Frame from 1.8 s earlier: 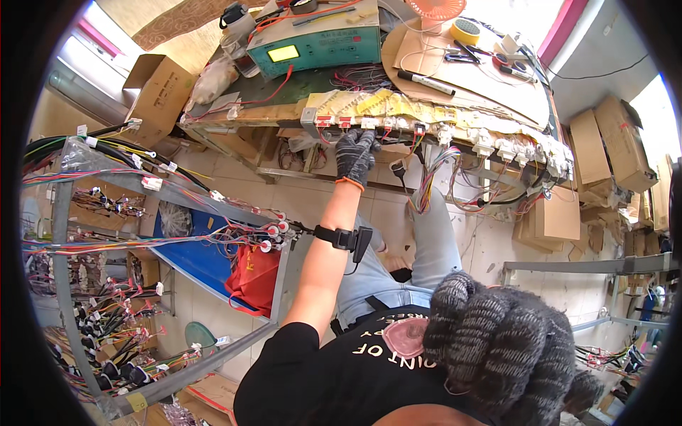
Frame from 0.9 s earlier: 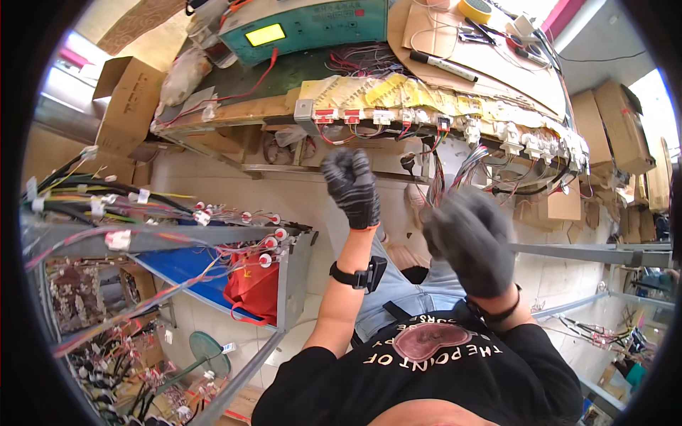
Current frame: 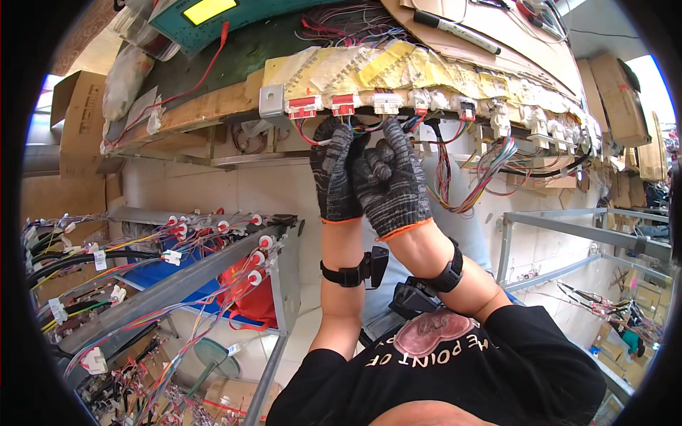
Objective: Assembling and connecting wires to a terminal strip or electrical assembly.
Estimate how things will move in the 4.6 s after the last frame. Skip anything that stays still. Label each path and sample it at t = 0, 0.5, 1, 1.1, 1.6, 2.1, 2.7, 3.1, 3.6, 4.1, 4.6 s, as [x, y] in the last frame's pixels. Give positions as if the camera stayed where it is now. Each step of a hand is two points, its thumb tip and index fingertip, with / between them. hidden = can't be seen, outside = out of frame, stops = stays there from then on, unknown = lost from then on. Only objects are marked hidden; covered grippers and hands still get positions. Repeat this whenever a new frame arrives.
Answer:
multicolored wire harness: [460, 202] [457, 200] [459, 201] [457, 202] [459, 202] [461, 202] [461, 207] [461, 208] [459, 207] [467, 206] [490, 208]
left hand: [343, 131]/[345, 119] [349, 130]/[349, 121] [336, 123]/[343, 112] [340, 125]/[346, 114] [340, 124]/[342, 112] [340, 119]/[338, 103] [332, 122]/[334, 107] [340, 118]/[347, 106] [334, 114]/[340, 107] [334, 114]/[341, 110] [425, 25]/[424, 10]
right hand: [389, 128]/[399, 157] [389, 125]/[395, 147] [387, 124]/[395, 148] [384, 125]/[392, 149] [387, 120]/[390, 143] [380, 122]/[376, 124] [378, 121]/[382, 128] [380, 121]/[386, 130] [378, 120]/[384, 125] [381, 117]/[385, 127] [527, 231]/[489, 249]

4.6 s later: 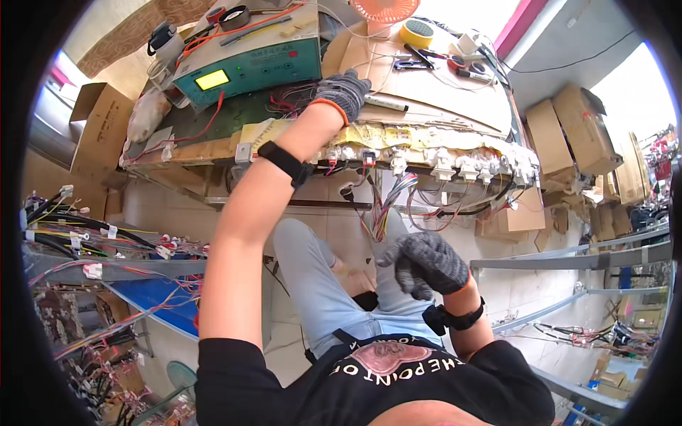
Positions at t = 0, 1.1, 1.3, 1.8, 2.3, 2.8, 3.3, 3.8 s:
permanent marker with black cap: [379, 102] [413, 159] [376, 123] [369, 114] stops
multicolored wire harness: [380, 222] [380, 221] [374, 226] [382, 229] [388, 214] [393, 211] [389, 236] [351, 235]
left hand: [359, 95]/[361, 83] [372, 186]/[371, 168] [352, 142]/[355, 126] [287, 189]/[299, 179] [327, 195]/[327, 181] [343, 204]/[341, 185] [356, 256]/[344, 235] [262, 309]/[225, 298]
right hand: [413, 238]/[388, 257] [376, 158]/[386, 163] [356, 165]/[357, 160] [362, 253]/[357, 243] [337, 184]/[348, 171] [333, 188]/[340, 182] [301, 252]/[327, 207] [515, 164]/[522, 159]

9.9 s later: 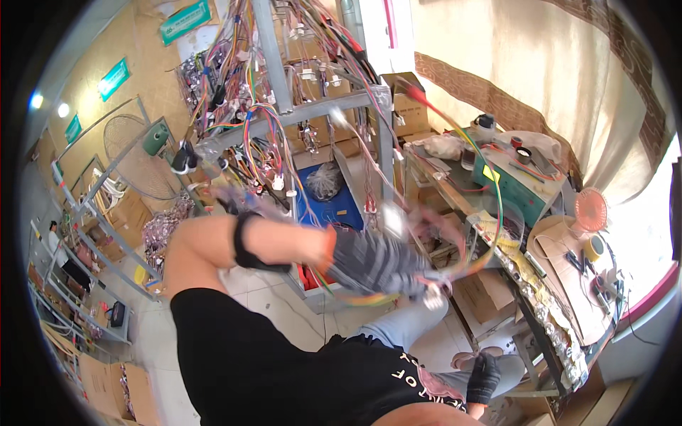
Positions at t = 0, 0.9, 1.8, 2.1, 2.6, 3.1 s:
multicolored wire harness: [410, 285] [434, 316] [387, 273] [385, 257] [392, 248] [390, 266]
left hand: [413, 276]/[420, 277] [439, 303]/[444, 295] [426, 290]/[426, 286] [421, 295]/[443, 281] [387, 224]/[391, 207] [327, 202]/[331, 190]
right hand: [481, 359]/[482, 358] [494, 331]/[487, 329] [453, 313]/[446, 309] [447, 313]/[439, 317] [453, 308]/[446, 311] [494, 347]/[492, 346]

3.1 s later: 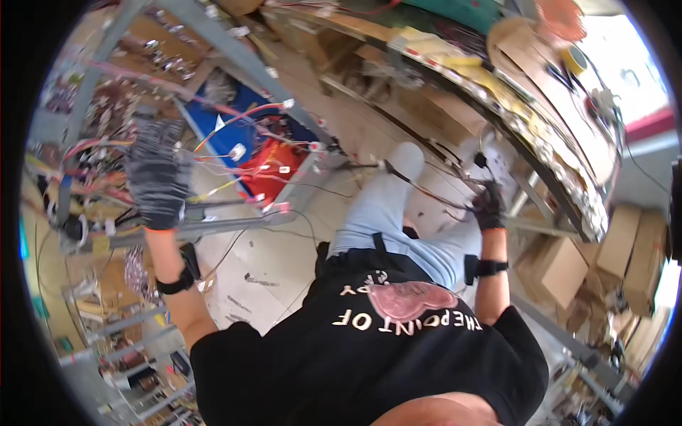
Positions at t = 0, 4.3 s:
multicolored wire harness: [314, 160] [421, 189]
left hand: [189, 152]/[185, 134] [342, 183]/[358, 181]
right hand: [488, 184]/[485, 183] [510, 282]/[497, 273]

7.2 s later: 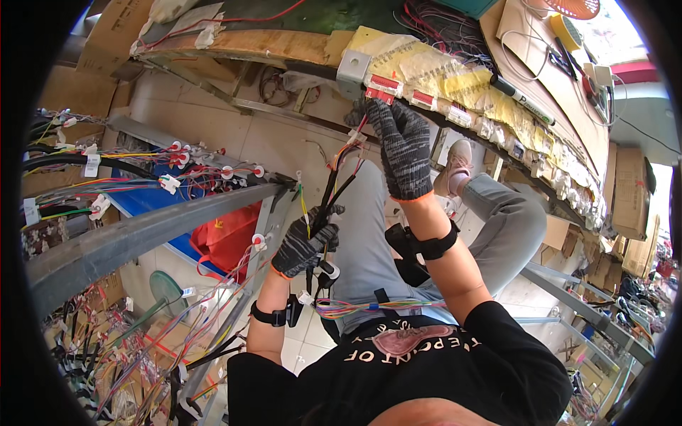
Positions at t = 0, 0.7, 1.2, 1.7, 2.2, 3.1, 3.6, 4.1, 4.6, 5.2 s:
multicolored wire harness: [339, 307] [351, 308] [357, 268] [357, 268] [360, 267] [364, 272] [372, 276] [378, 277] [391, 276] [396, 273]
left hand: [333, 229]/[339, 212] [360, 229]/[370, 218] [352, 186]/[358, 172] [376, 199]/[381, 190] [380, 197]/[387, 182] [385, 194]/[396, 188] [391, 201]/[401, 194] [400, 196]/[406, 188] [409, 197]/[416, 186] [418, 200]/[424, 190]
right hand: [373, 107]/[363, 101] [414, 174]/[409, 153] [389, 179]/[380, 143] [416, 130]/[408, 128] [412, 116]/[401, 121] [446, 135]/[426, 137] [462, 128]/[436, 128] [473, 189]/[454, 179] [460, 150]/[451, 154] [472, 144]/[454, 142]

